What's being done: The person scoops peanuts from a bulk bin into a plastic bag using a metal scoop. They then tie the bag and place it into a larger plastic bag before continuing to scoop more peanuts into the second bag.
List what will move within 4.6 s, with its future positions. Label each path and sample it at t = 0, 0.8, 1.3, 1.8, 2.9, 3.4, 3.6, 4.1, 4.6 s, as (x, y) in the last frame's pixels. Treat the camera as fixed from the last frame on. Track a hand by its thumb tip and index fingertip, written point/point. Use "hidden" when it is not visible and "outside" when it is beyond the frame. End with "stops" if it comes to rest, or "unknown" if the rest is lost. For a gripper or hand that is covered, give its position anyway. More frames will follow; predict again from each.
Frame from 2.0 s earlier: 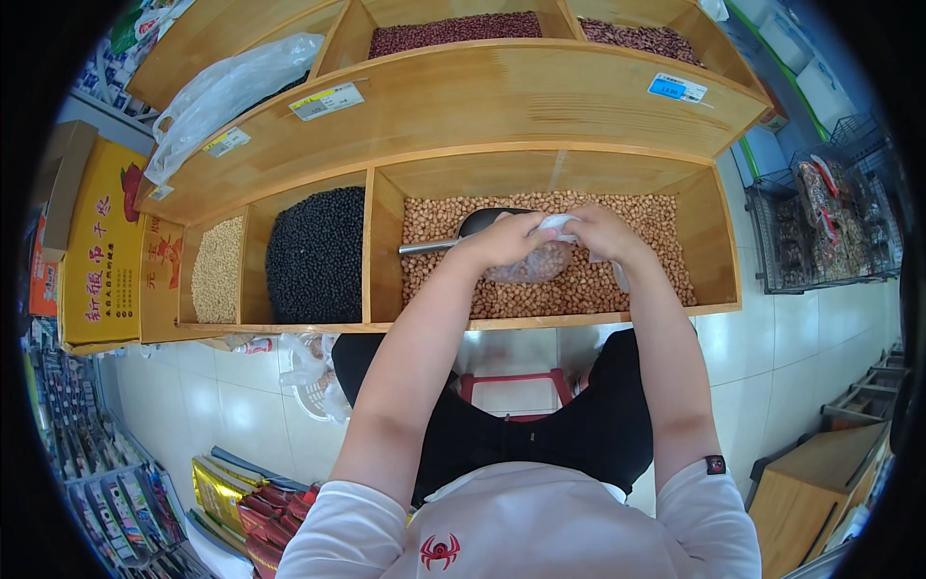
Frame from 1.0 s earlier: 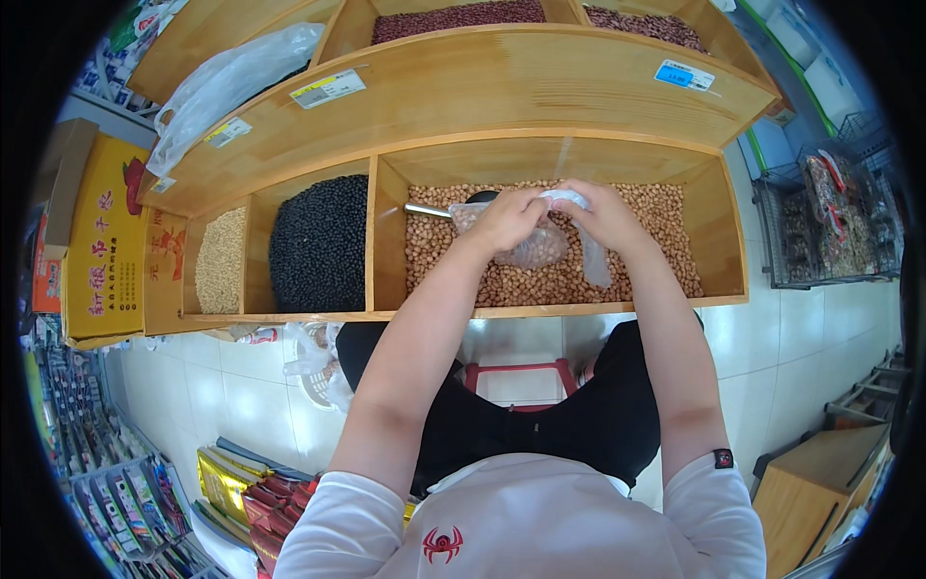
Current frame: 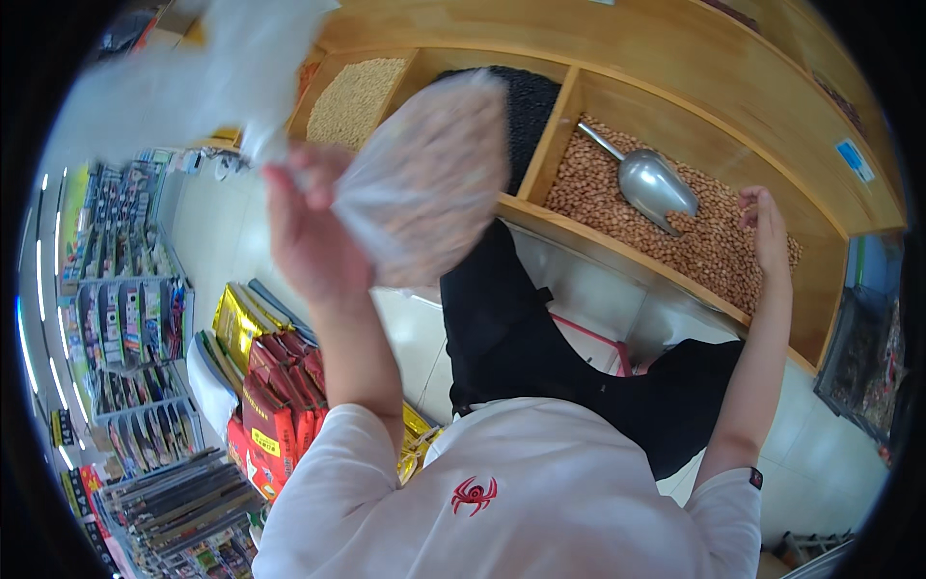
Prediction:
knotted clear bag of peanuts: (417, 181) (412, 261) (414, 237) (414, 237) hidden hidden hidden hidden hidden
translucent white plastic bag: outside outside outside outside outside (691, 185) (720, 195) (684, 201) (713, 193)
left hand: (263, 178)/(297, 161) (383, 266)/(389, 262) (381, 246)/(378, 244) outside (672, 213)/(708, 220) (677, 240)/(700, 235) (680, 240)/(706, 238) (704, 203)/(704, 187) (663, 150)/(644, 123)
right hand: (762, 192)/(743, 195) (761, 209)/(749, 222) (720, 224)/(723, 239) (701, 229)/(707, 232) (764, 199)/(750, 185) (743, 179)/(736, 176) (783, 179)/(778, 181) (705, 209)/(698, 196) (805, 206)/(819, 218)

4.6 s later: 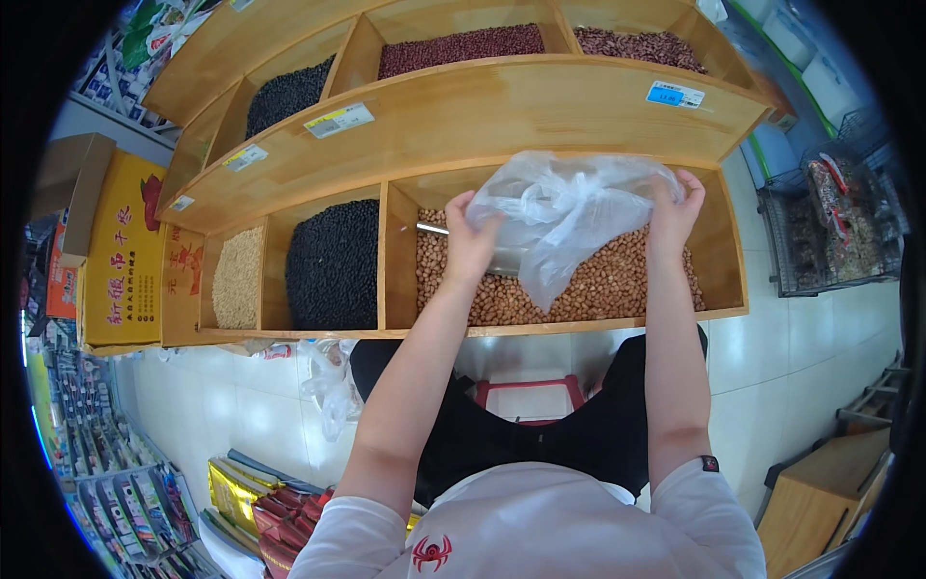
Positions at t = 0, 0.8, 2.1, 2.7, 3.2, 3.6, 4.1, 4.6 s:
translucent white plastic bag: (567, 214) (614, 244) (610, 264) (609, 250) (608, 261) (612, 256) (620, 251) (594, 256)
left hand: (495, 211)/(470, 194) (566, 295)/(584, 286) (553, 304)/(581, 296) (571, 290)/(583, 273) (563, 299)/(581, 288) (559, 299)/(578, 283) (568, 274)/(576, 272) (430, 247)/(440, 214)
right hand: (654, 173)/(676, 171) (663, 222)/(667, 219) (622, 291)/(617, 250) (625, 287)/(624, 239) (622, 277)/(606, 260) outside (730, 539)/(643, 530) (640, 233)/(643, 206)

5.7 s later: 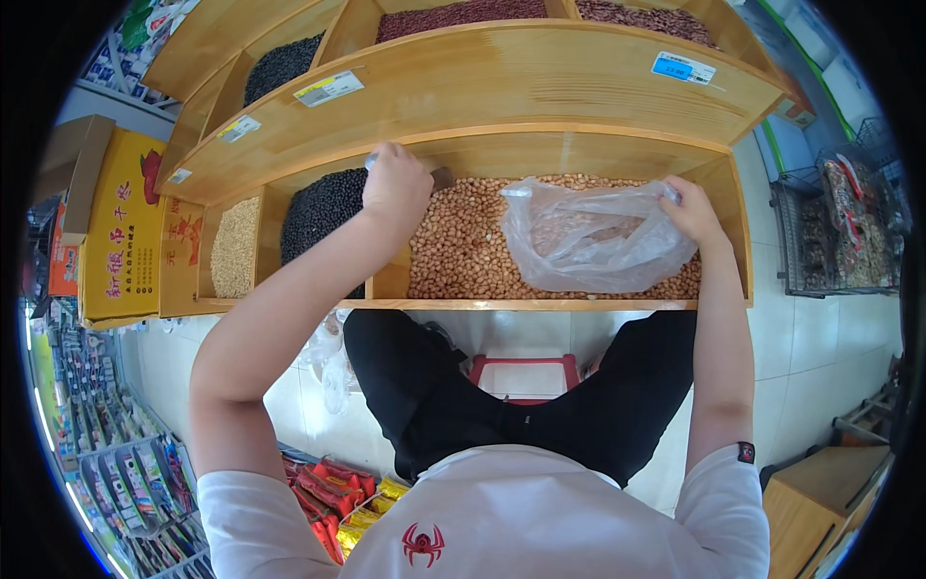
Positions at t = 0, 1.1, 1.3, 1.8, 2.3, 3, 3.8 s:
translucent white plastic bag: (596, 233) (624, 217) (622, 204) (622, 208) (622, 211) (620, 214) (638, 223)
metal scoop: (434, 178) (460, 234) (472, 240) (479, 223) (480, 213) (490, 187) (565, 216)
left hand: (403, 186)/(395, 182) (403, 245)/(402, 239) (418, 257)/(413, 249) (452, 265)/(440, 256) (455, 264)/(451, 261) (447, 239)/(442, 233) (503, 219)/(508, 203)
right hand: (658, 198)/(661, 193) (698, 189)/(705, 184) (704, 182)/(712, 176) (698, 184)/(708, 177) (695, 187)/(705, 182) (689, 192)/(696, 181) (676, 198)/(679, 182)

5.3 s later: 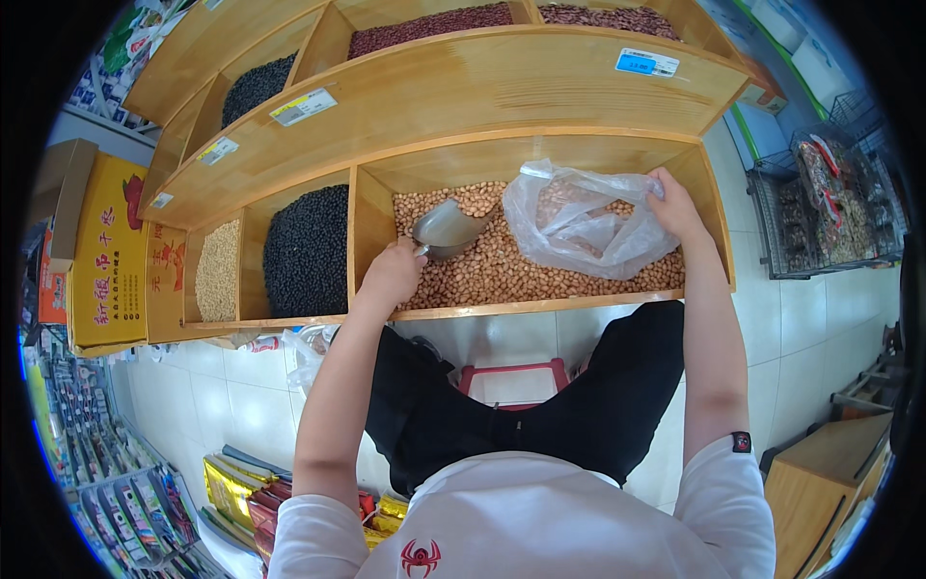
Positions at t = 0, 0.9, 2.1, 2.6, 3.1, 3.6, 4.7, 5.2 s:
translucent white plastic bag: (586, 220) (587, 221) (618, 230) (617, 228) (585, 219) (589, 219) (592, 221) (597, 222)
metal scoop: (446, 229) (450, 219) (534, 211) (542, 212) (440, 230) (457, 223) (471, 218) (494, 198)
left hand: (423, 258)/(409, 251) (428, 260)/(428, 265) (470, 240)/(467, 222) (488, 235)/(486, 217) (404, 257)/(391, 255) (435, 244)/(421, 244) (449, 268)/(441, 261) (455, 251)/(442, 242)

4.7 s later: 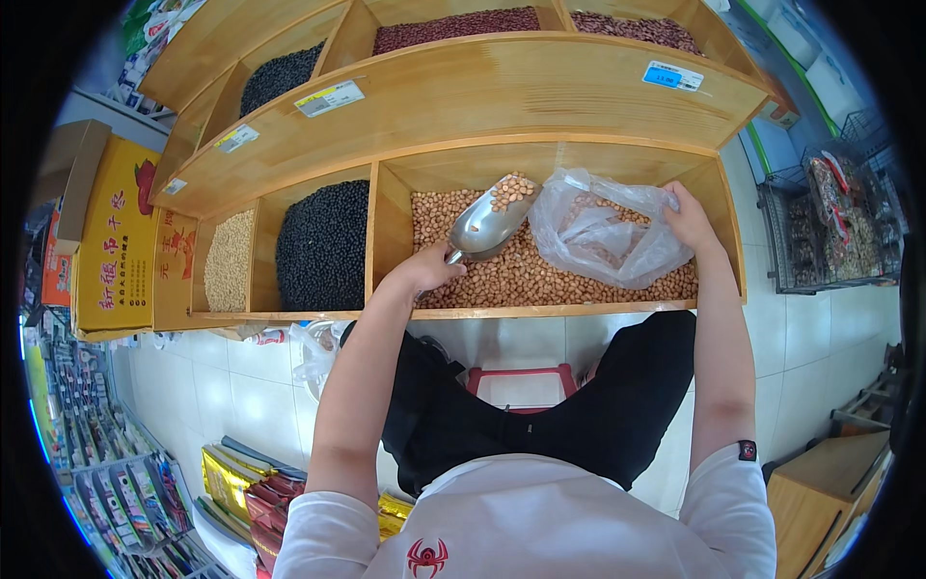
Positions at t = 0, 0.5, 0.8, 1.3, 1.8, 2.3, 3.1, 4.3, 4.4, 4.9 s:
translucent white plastic bag: (608, 229) (613, 230) (616, 235) (628, 233) (625, 234) (603, 224) (603, 225) (613, 228) stops
metal scoop: (489, 220) (514, 201) (525, 205) (557, 217) (552, 205) (437, 265) (473, 265) (510, 255) (512, 251) (514, 234)
left hand: (465, 269)/(457, 261) (473, 253)/(460, 243) (473, 242)/(465, 230) (506, 228)/(502, 216) (500, 221)/(492, 208) (387, 268)/(388, 253) (426, 252)/(434, 240) (458, 246)/(457, 232) (460, 243)/(458, 229) (451, 232)/(455, 219)

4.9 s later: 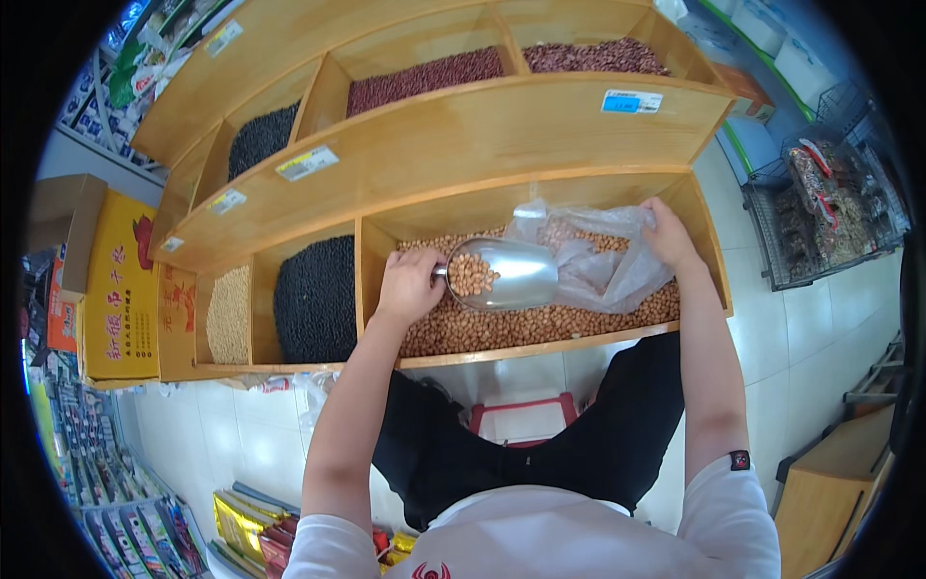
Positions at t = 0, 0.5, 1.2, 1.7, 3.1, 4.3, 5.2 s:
metal scoop: (498, 274) (541, 252) (511, 244) (458, 302) (521, 274) (532, 242) (484, 287)
left hand: (438, 278)/(440, 264) (478, 255)/(485, 243) (445, 253)/(449, 240) (404, 282)/(410, 276) (462, 284)/(466, 270) (473, 250)/(486, 232) (425, 259)/(436, 251)

